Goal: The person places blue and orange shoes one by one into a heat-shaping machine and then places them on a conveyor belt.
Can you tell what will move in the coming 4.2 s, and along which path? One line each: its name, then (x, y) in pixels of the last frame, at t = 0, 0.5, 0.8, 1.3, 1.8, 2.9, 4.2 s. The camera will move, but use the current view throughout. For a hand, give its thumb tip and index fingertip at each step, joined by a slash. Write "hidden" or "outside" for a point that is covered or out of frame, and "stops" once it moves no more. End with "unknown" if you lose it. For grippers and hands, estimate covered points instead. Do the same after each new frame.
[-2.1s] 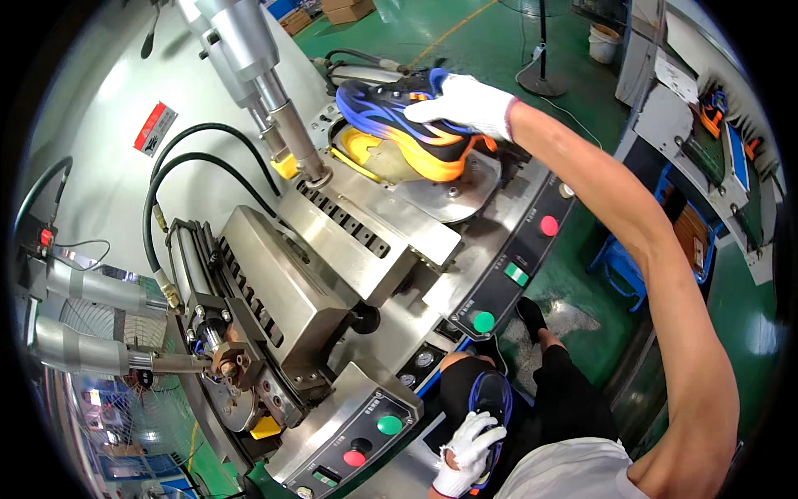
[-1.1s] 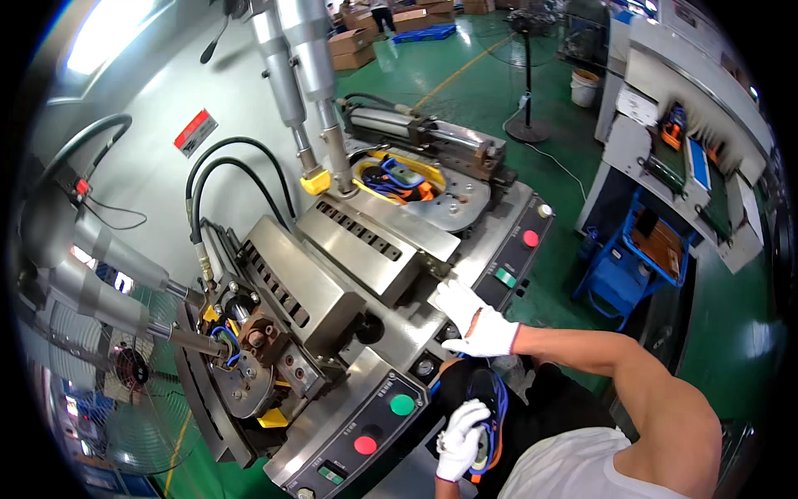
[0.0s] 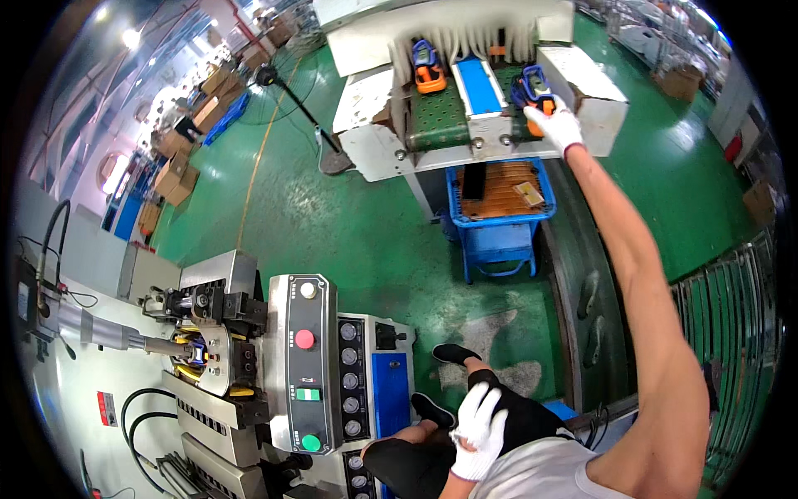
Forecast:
blue and orange shoe: (534, 97) hidden hidden hidden hidden hidden (450, 73)
blue and orange shoe: hidden hidden outside outside outside (369, 493) outside
left hand: (499, 415)/(490, 395) outside outside outside outside outside outside

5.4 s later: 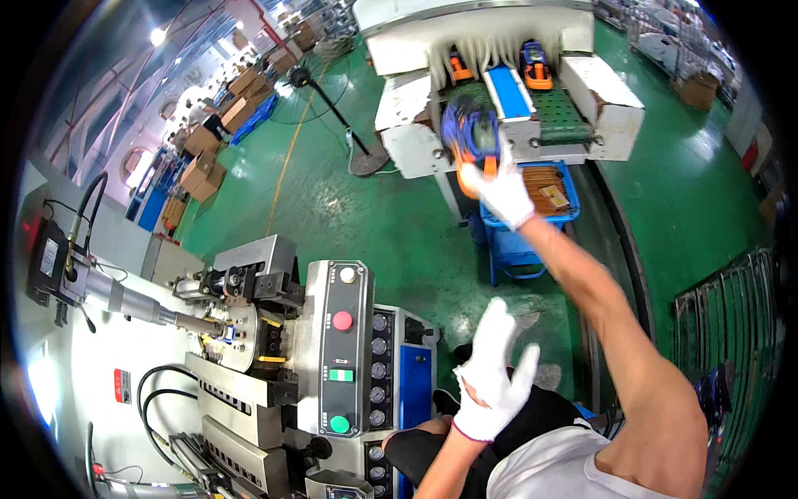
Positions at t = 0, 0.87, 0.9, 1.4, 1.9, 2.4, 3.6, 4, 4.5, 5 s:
blue and orange shoe: (228, 333) (228, 333) (228, 333) (228, 333) (228, 333) (228, 333) (245, 339) (266, 431) (401, 486) (407, 487)
blue and orange shoe: (471, 140) (467, 96) (466, 95) (464, 80) stops
blue and orange shoe: hidden outside outside outside outside outside (455, 369) (329, 335) (247, 348) (224, 344)
left hand: (527, 346)/(505, 311) outside outside outside outside outside (218, 335)/(212, 331) (290, 452)/(285, 444) outside/(424, 489) (428, 488)/(417, 478)
right hand: (465, 173)/(498, 134) (465, 320)/(463, 294) (465, 328)/(461, 302) (429, 394)/(408, 373) (431, 480)/(409, 463) outside (478, 381)/(468, 364) (375, 339)/(373, 312) (252, 348)/(254, 329) (316, 442)/(286, 410)

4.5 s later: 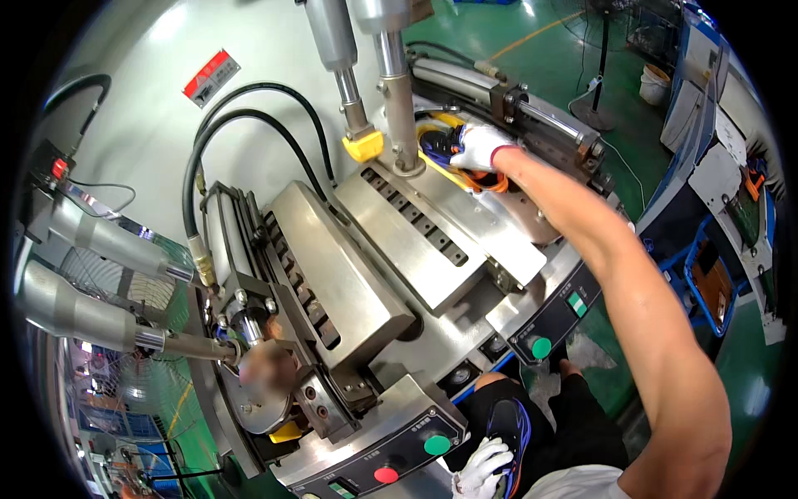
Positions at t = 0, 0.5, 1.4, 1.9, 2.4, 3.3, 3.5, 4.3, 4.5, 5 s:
blue and orange shoe: (505, 443) (505, 447) (737, 381) hidden hidden hidden hidden hidden hidden hidden
blue and orange shoe: (227, 339) (227, 339) (227, 339) (227, 339) (227, 339) (227, 339) (227, 339) (275, 344) (276, 338) outside
blue and orange shoe: (459, 158) (486, 85) stops
blue and orange shoe: hidden hidden hidden hidden hidden outside outside (570, 458) (585, 443) (479, 437)
left hand: (498, 471)/(508, 456) (500, 453)/(504, 437) (719, 423)/(742, 406) (600, 436)/(603, 414) (467, 485)/(462, 477) outside outside (281, 321)/(246, 315) (270, 313)/(242, 310) outside
right hand: (451, 163)/(463, 148) (494, 340)/(498, 274) (675, 396)/(701, 380) unknown

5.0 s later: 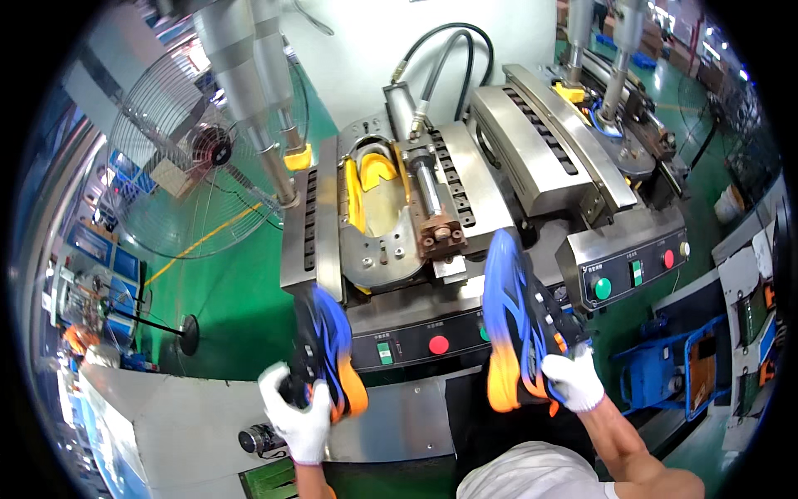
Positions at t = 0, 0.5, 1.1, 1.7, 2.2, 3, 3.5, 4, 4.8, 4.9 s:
blue and orange shoe: (328, 353) (358, 437) (355, 430) (372, 443) (476, 425) (752, 316) (763, 300) (772, 283) stops
blue and orange shoe: (524, 324) (391, 187) (398, 194) (385, 190) stops
left hand: (317, 385)/(283, 371) (381, 452)/(361, 443) (378, 450)/(357, 441) (381, 452)/(359, 438) (444, 402)/(443, 402) (608, 426)/(625, 406) (400, 471)/(390, 467) outside outside outside
right hand: (543, 366)/(539, 324) (380, 174)/(387, 169) (386, 187)/(396, 181) (394, 325)/(392, 265) (503, 457)/(504, 394) (752, 310)/(749, 329) (696, 308)/(698, 314) (527, 375)/(522, 350) (511, 368)/(524, 353) (496, 374)/(507, 361)

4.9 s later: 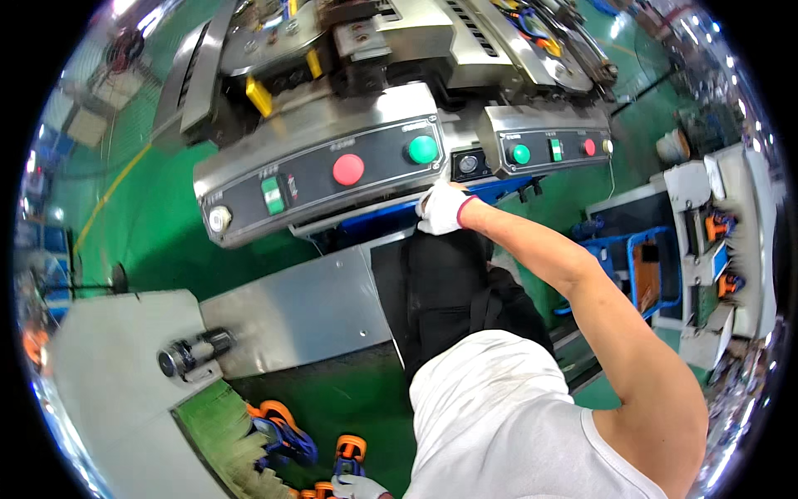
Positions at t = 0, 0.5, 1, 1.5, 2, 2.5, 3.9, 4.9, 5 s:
blue and orange shoe: (534, 27) (534, 27) (534, 27) (516, 26) (609, 65) (469, 230) (649, 255) hidden hidden
blue and orange shoe: (349, 462) (418, 301) (591, 265) (578, 253) (610, 194) (533, 25) (563, 4) stops
left hand: (342, 476)/(336, 482) (394, 333)/(391, 321) (633, 162)/(649, 135) (510, 4)/outside (559, 33)/(568, 26) (443, 267)/(456, 252) (609, 259)/(626, 249) (435, 312)/(432, 301) (367, 336)/(362, 334)
right hand: (421, 228)/(433, 218) (530, 255)/(538, 215) (588, 294)/(586, 273) (584, 292)/(565, 276) (602, 233)/(598, 226) (532, 21)/(547, 26) (548, 317)/(601, 276) unknown

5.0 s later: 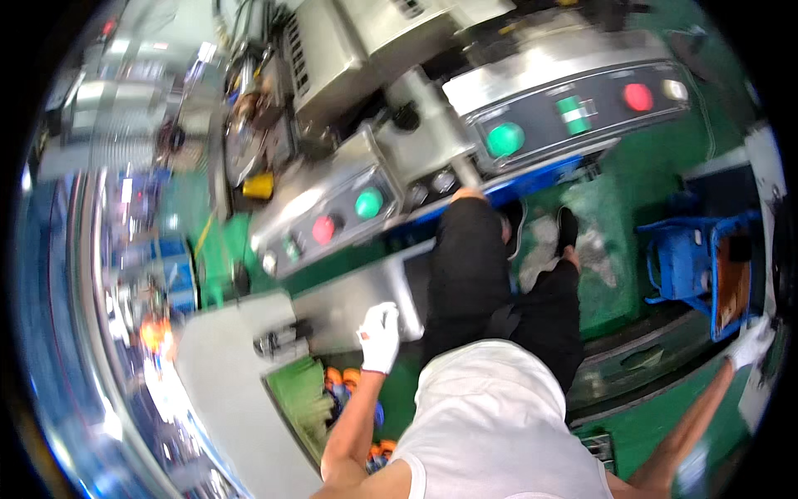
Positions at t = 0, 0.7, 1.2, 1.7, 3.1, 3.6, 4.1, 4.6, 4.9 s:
blue and orange shoe: hidden (244, 168) (244, 168) (287, 125) (348, 329) (348, 327) (408, 327) (562, 317) hidden
blue and orange shoe: hidden (359, 393) (314, 353) (477, 282) (287, 110) (243, 137) (247, 141) (247, 141) hidden
left hand: (393, 317)/(393, 314) (361, 398)/(359, 405) (358, 338)/(344, 329) (277, 117)/(255, 113) (362, 345)/(347, 340) (360, 338)/(341, 336) (344, 323)/(342, 320) (568, 308)/(580, 294) (649, 388)/(692, 385)
right hand: (739, 303)/(745, 308) (518, 256)/(511, 218) (372, 345)/(367, 319) (497, 324)/(498, 277) (285, 99)/(292, 88) (258, 143)/(278, 129) (401, 253)/(374, 209) (522, 358)/(581, 299) unknown

